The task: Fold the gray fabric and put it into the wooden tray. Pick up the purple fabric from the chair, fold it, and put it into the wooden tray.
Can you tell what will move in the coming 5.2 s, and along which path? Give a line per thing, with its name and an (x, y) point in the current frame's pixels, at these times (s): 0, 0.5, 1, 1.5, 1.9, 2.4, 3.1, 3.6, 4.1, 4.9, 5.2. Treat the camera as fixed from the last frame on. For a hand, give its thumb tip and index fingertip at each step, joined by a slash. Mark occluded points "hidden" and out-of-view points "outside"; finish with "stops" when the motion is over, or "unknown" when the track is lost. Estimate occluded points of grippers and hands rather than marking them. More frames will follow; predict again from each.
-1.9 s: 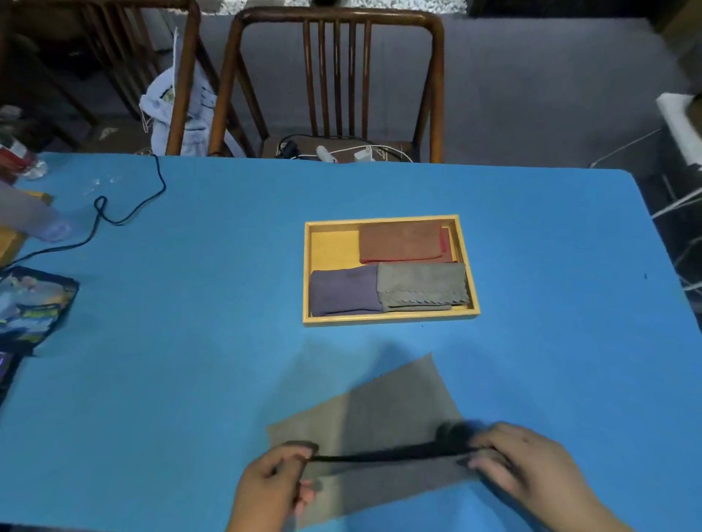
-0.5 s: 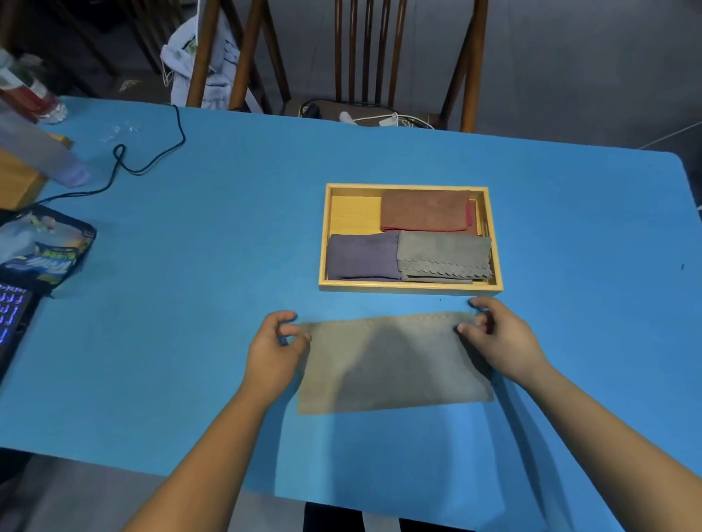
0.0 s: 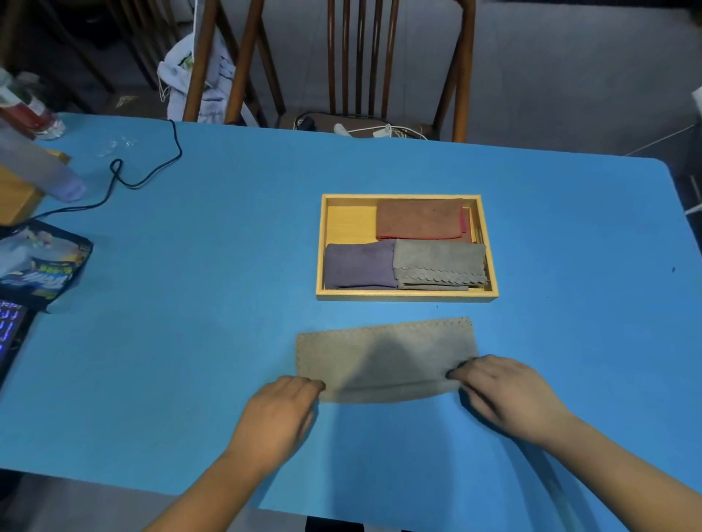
gray fabric cloth: (386, 360) (384, 341) (389, 337) (355, 333) (352, 336) (327, 346) (368, 204) (374, 196) (370, 191) hidden hidden
left hand: (310, 407)/(321, 394) (304, 342)/(300, 332) (369, 383)/(382, 361) (380, 352)/(393, 342) (302, 328)/(344, 323) (312, 361)/(295, 361) (313, 190)/(310, 215) (350, 217)/(357, 204) (344, 216)/(353, 193) unknown
right hand: (467, 390)/(454, 379) (460, 324)/(471, 311) (449, 328)/(463, 334) (407, 337)/(418, 301) (312, 327)/(318, 306) (367, 349)/(379, 353) (397, 206)/(395, 200) (398, 197)/(414, 197) (409, 182)/(428, 187) unknown

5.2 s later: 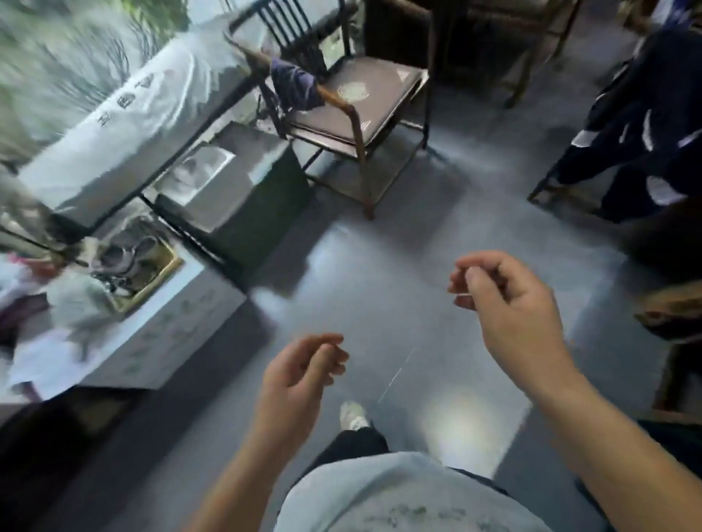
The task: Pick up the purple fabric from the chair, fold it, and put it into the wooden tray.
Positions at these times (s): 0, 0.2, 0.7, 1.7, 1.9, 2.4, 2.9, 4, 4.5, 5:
purple fabric cloth: (294, 84) (294, 84) (294, 84) (291, 78) (291, 77) (310, 34) (406, 185) outside outside outside
left hand: (328, 351)/(343, 346) (253, 293)/(265, 287) (230, 165)/(236, 153) (281, 59)/(266, 58) (275, 58)/(269, 62) (300, 4)/(299, 9) (377, 145)/(396, 149) outside unknown
right hand: (475, 271)/(458, 269) (371, 278)/(353, 274) (328, 140)/(315, 131) (298, 76)/(300, 80) (305, 68)/(302, 66) (329, 32)/(327, 3) (409, 181)/(437, 121) outside outside outside

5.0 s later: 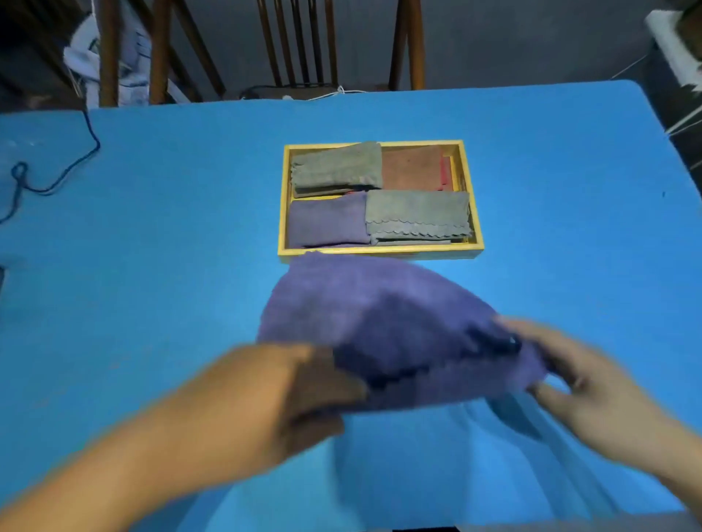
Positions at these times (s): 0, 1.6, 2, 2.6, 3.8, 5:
purple fabric cloth: (389, 335) (405, 316) (404, 384) (402, 369) (401, 332) (342, 331)
left hand: (343, 430)/(352, 414) (288, 378)/(291, 368) (305, 361)/(306, 360) (310, 395)/(280, 380) (347, 341)/(356, 333) (301, 337)/(289, 299)
right hand: (512, 386)/(479, 338) (562, 371)/(542, 361) (525, 370)/(518, 375) (500, 396)/(525, 379) (503, 348)/(522, 346) (383, 342)/(393, 325)

